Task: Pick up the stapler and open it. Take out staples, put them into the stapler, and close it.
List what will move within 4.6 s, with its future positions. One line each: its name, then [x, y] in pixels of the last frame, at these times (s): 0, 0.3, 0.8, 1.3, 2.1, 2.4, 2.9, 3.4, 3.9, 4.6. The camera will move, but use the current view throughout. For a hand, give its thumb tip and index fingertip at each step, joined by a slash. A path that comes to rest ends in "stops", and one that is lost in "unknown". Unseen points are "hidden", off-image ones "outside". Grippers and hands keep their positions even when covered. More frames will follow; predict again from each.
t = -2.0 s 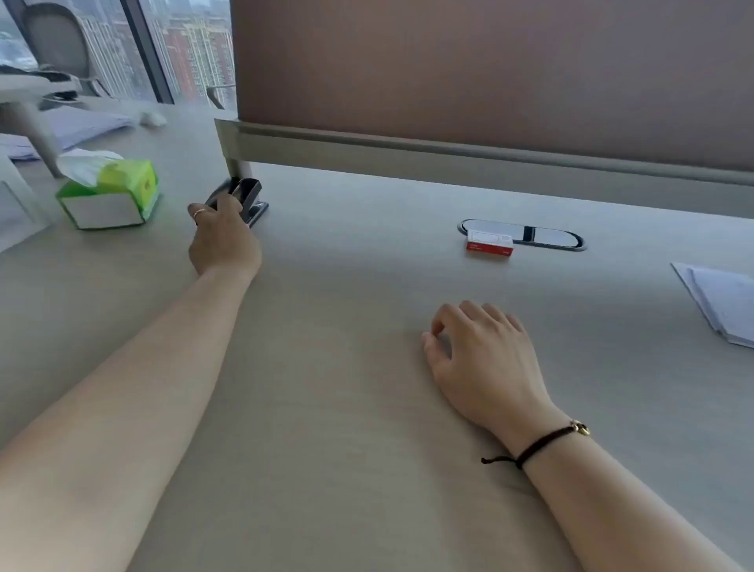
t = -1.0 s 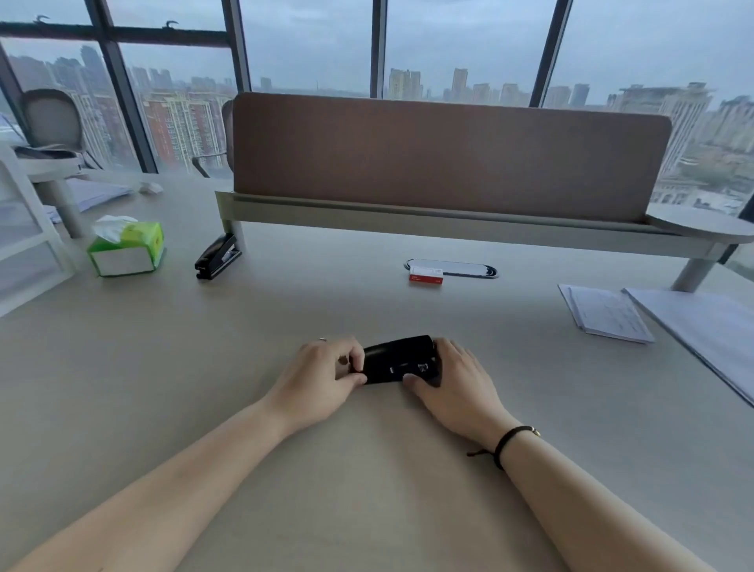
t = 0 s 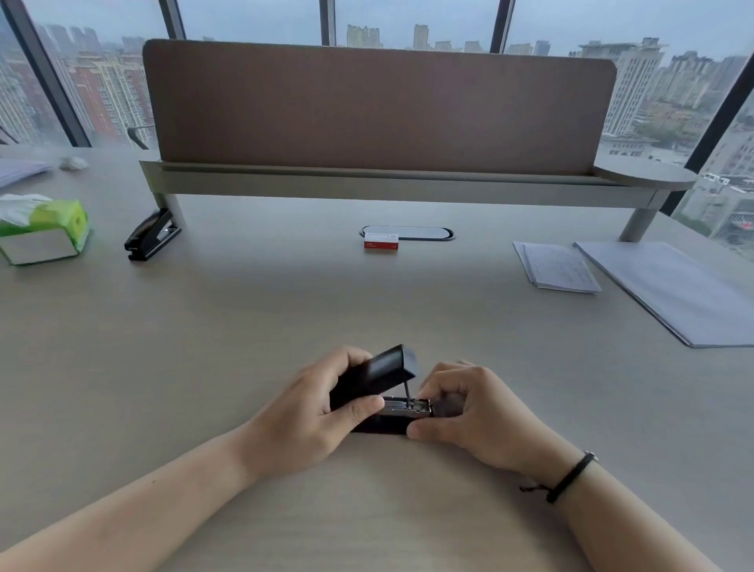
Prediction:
black stapler: [384, 399] [379, 402] [351, 408] [343, 413] stops
red and white staple box: [381, 242] [381, 242] [381, 242] [381, 242] [381, 242] [381, 242] [374, 264] [383, 349] [377, 359] [386, 358]
left hand: [381, 402]/[381, 379] [371, 397]/[373, 369] [299, 399]/[292, 377] [278, 436]/[278, 409] [344, 293]/[337, 307] [339, 286]/[335, 294] [337, 289]/[335, 295] [358, 364]/[366, 328] [353, 373]/[356, 348] [331, 367]/[341, 346]
right hand: [404, 433]/[422, 412] [414, 430]/[424, 405] [418, 431]/[430, 409] [420, 432]/[431, 409] [394, 311]/[398, 302] [372, 253]/[385, 235] [380, 270]/[379, 260] [389, 363]/[383, 344] [390, 375]/[386, 360] [401, 373]/[399, 358]

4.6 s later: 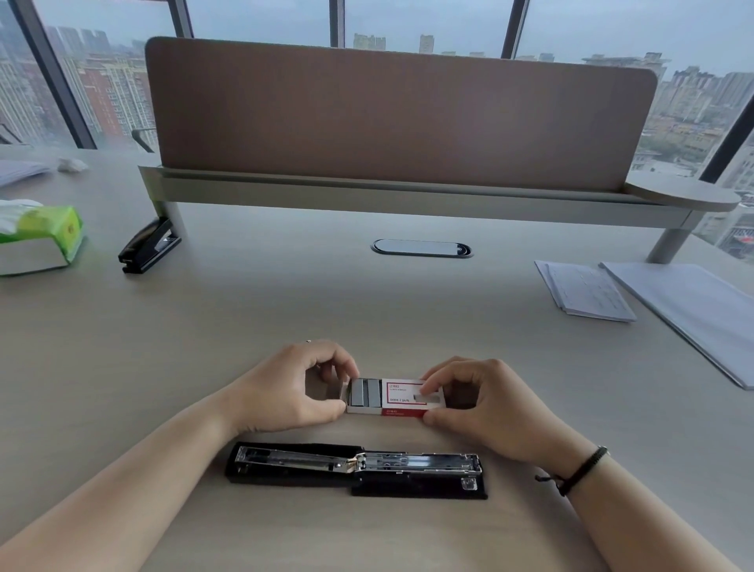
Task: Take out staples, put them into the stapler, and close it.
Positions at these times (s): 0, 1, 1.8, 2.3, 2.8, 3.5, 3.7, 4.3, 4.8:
strip of staples: [358, 393] [356, 391] [349, 371] [358, 377] [362, 377] [398, 377] [411, 376] [453, 459] [453, 462]
left hand: [343, 407]/[355, 382] [361, 411]/[360, 378] [349, 360]/[337, 365] [352, 364]/[344, 369] [355, 366]/[347, 371] [385, 367]/[384, 372] [401, 366]/[398, 373] [437, 467]/[445, 438] [443, 474]/[447, 467]
right hand: [424, 416]/[421, 398] [424, 416]/[421, 399] [423, 416]/[422, 397] [421, 415]/[419, 398] [408, 416]/[404, 397] [389, 393]/[402, 370] [405, 384]/[417, 378] [453, 468]/[459, 463] [450, 470]/[454, 464]

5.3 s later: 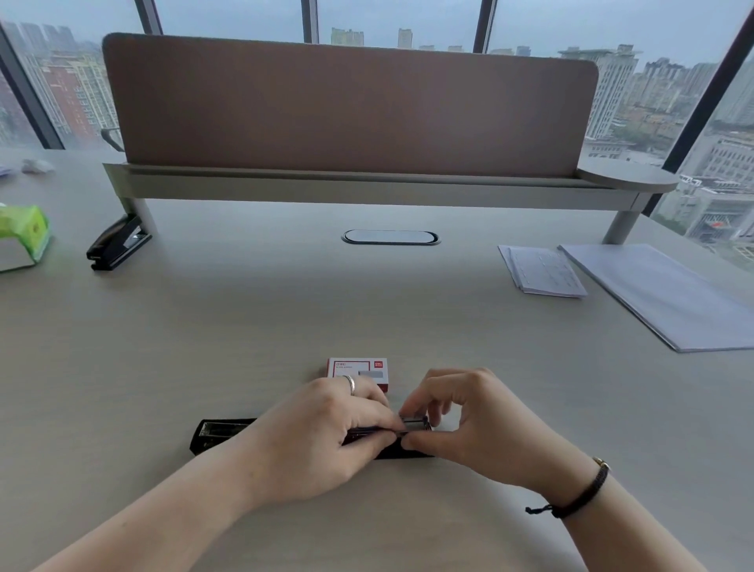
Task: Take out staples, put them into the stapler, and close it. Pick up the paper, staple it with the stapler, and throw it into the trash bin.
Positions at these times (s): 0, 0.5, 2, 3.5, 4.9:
black stapler: [350, 440] [359, 438] [378, 428] stops
small sheet of paper with staples: [544, 271] [544, 271] [544, 271] [544, 271] [553, 241]
left hand: [393, 434]/[414, 431] [363, 452]/[370, 396] [378, 443]/[385, 409] [488, 293]/[488, 300] [530, 264]/[529, 261]
right hand: [404, 441]/[403, 425] [396, 446]/[405, 427] [400, 398]/[397, 414] [520, 291]/[523, 290] [570, 257]/[600, 243]

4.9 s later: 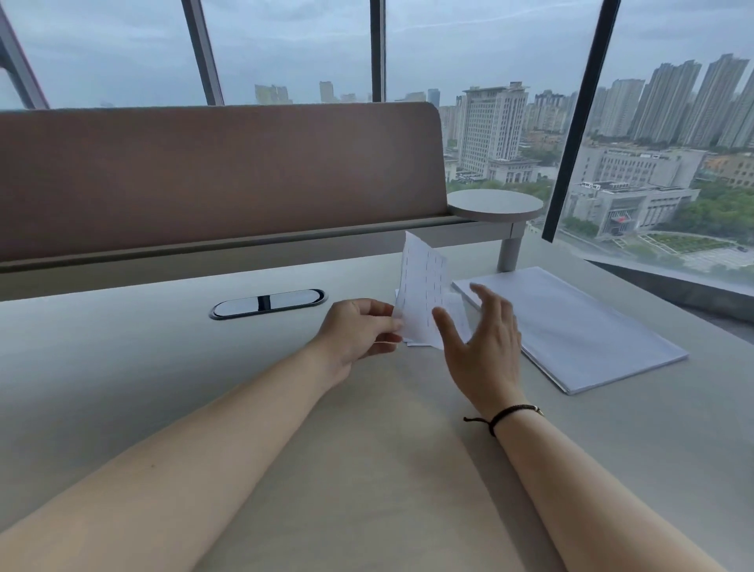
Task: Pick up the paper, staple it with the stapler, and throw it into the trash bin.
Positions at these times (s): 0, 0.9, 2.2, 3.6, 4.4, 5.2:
small sheet of paper with staples: [422, 291] [236, 462] [261, 564] outside outside [256, 498]
left hand: [400, 322]/[400, 318] [164, 547]/[171, 512] outside [223, 562]/outside [223, 567]/outside outside
right hand: [437, 310]/[469, 287] [287, 461]/[281, 468] outside/[300, 524] outside/[282, 536] [241, 557]/[253, 526] [288, 487]/[275, 455]

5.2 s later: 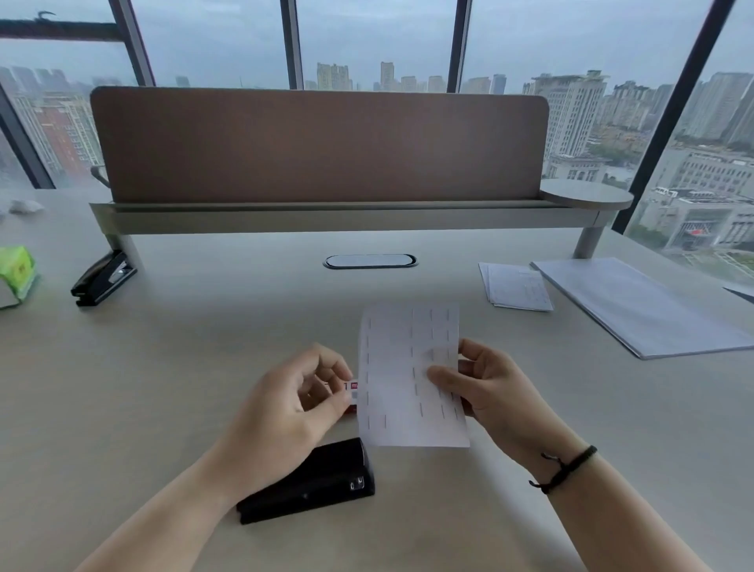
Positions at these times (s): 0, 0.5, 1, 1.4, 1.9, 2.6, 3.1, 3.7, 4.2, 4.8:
small sheet of paper with staples: [411, 375] [408, 374] [387, 378] [385, 394] [559, 489] outside outside outside outside hidden
left hand: [353, 395]/[350, 388] [369, 412]/[379, 408] [334, 362]/[333, 374] [325, 363]/[319, 373] [511, 449]/[513, 454] outside outside outside outside outside
right hand: [433, 372]/[422, 352] [428, 373]/[413, 351] [431, 365]/[392, 360] [416, 380]/[430, 401] [651, 509]/[676, 558] outside outside outside outside outside

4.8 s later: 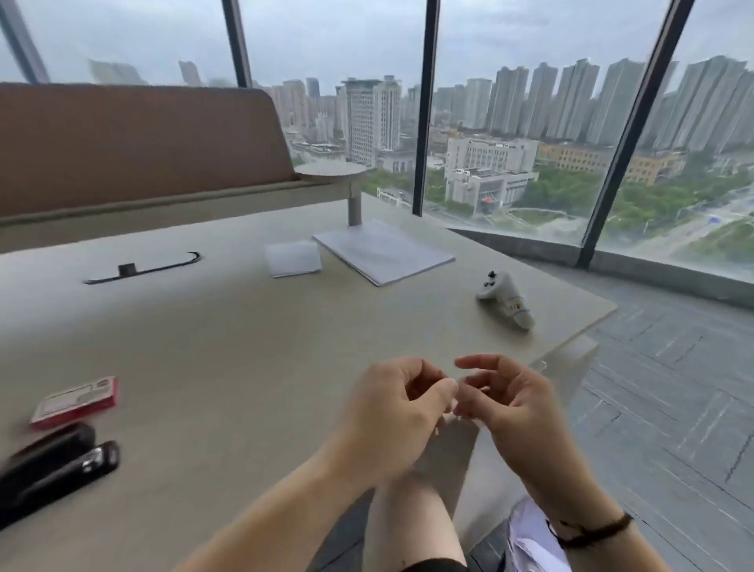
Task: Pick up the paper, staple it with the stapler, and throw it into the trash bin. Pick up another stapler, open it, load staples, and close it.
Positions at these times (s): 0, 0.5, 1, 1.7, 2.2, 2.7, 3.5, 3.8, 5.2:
black stapler: [53, 472] [53, 472] [23, 480] [61, 283] [80, 288] [57, 292] stops
black stapler: outside outside outside outside outside outside outside outside [52, 458]
left hand: [455, 380]/[455, 397] [92, 418]/[86, 432] outside [31, 282]/[40, 271] [59, 292]/[60, 278] outside outside outside [59, 452]/[68, 429]
right hand: [453, 389]/[455, 368] [139, 443]/[135, 414] [65, 463]/[58, 439] [74, 271]/[81, 260] [92, 274]/[100, 264] [7, 280]/[11, 269] outside outside [82, 448]/[89, 426]

